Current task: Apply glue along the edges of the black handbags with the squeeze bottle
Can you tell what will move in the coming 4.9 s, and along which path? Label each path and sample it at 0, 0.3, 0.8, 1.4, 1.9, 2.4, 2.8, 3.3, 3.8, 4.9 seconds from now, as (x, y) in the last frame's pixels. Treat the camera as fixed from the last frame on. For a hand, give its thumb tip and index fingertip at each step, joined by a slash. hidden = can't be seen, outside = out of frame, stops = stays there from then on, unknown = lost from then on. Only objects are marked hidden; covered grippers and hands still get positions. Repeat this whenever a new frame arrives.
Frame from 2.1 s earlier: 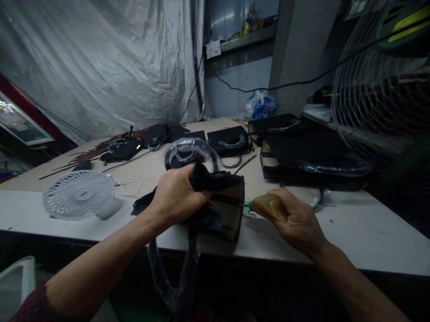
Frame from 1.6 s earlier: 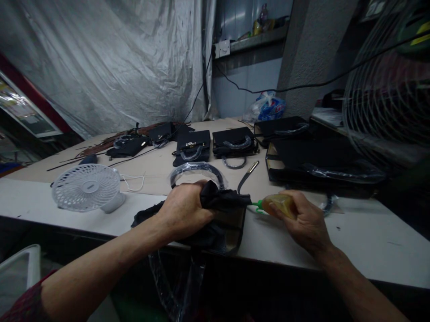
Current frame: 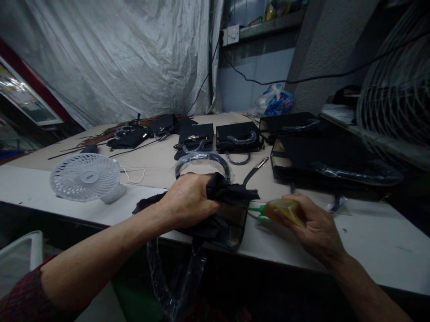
black handbag with plastic-wrapped handles: (210, 214) (210, 214) (210, 211) (210, 209) (211, 210) (211, 209) (210, 209) (210, 195) (211, 190) (205, 230)
glue squeeze bottle with green nozzle: (284, 212) (286, 205) (279, 200) (282, 199) (283, 201) (285, 203) (283, 199) (289, 204) (297, 194) (288, 228)
left hand: (220, 201)/(214, 204) (221, 202)/(214, 205) (224, 200)/(214, 203) (225, 199)/(219, 199) (225, 201)/(217, 200) (224, 201)/(217, 199) (223, 201)/(216, 200) (229, 185)/(224, 181) (226, 178)/(223, 173) (213, 228)/(214, 225)
right hand: (277, 211)/(281, 203) (275, 205)/(281, 197) (273, 203)/(276, 195) (271, 202)/(276, 193) (272, 198)/(279, 192) (279, 191)/(287, 199) (279, 190)/(287, 196) (276, 205)/(284, 192) (287, 195)/(295, 183) (280, 220)/(284, 214)

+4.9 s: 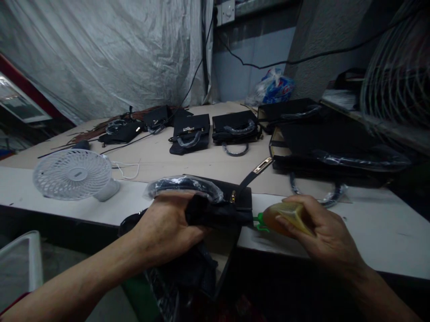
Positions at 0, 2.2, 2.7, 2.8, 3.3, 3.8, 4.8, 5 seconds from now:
black handbag with plastic-wrapped handles: (200, 225) (197, 233) stops
glue squeeze bottle with green nozzle: (286, 219) (283, 245) (291, 244) (287, 250) (289, 265) (296, 277) (288, 238) (289, 241)
left hand: (208, 223)/(209, 220) (207, 234)/(207, 227) (207, 231)/(208, 225) (206, 233)/(209, 226) (208, 234)/(211, 229) (206, 235)/(210, 228) (204, 234)/(204, 234) (205, 233)/(204, 233)
right hand: (278, 211)/(283, 204) (275, 240)/(277, 228) (284, 239)/(287, 226) (282, 244)/(283, 231) (282, 262)/(280, 242) (282, 272)/(280, 251) (283, 238)/(285, 223) (281, 236)/(284, 224)

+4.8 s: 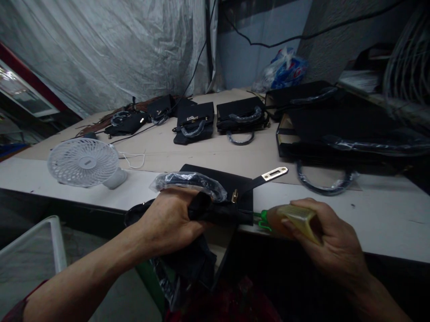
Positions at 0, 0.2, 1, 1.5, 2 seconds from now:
glue squeeze bottle with green nozzle: (292, 223) (294, 226) (297, 246) (304, 266) (296, 252)
left hand: (208, 217)/(208, 217) (209, 216)/(208, 216) (204, 226)/(213, 221) (202, 229)/(208, 230) (203, 229)/(213, 219)
right hand: (288, 222)/(291, 208) (286, 220)/(289, 209) (290, 247)/(292, 226) (289, 254)/(287, 236) (289, 258)/(292, 234)

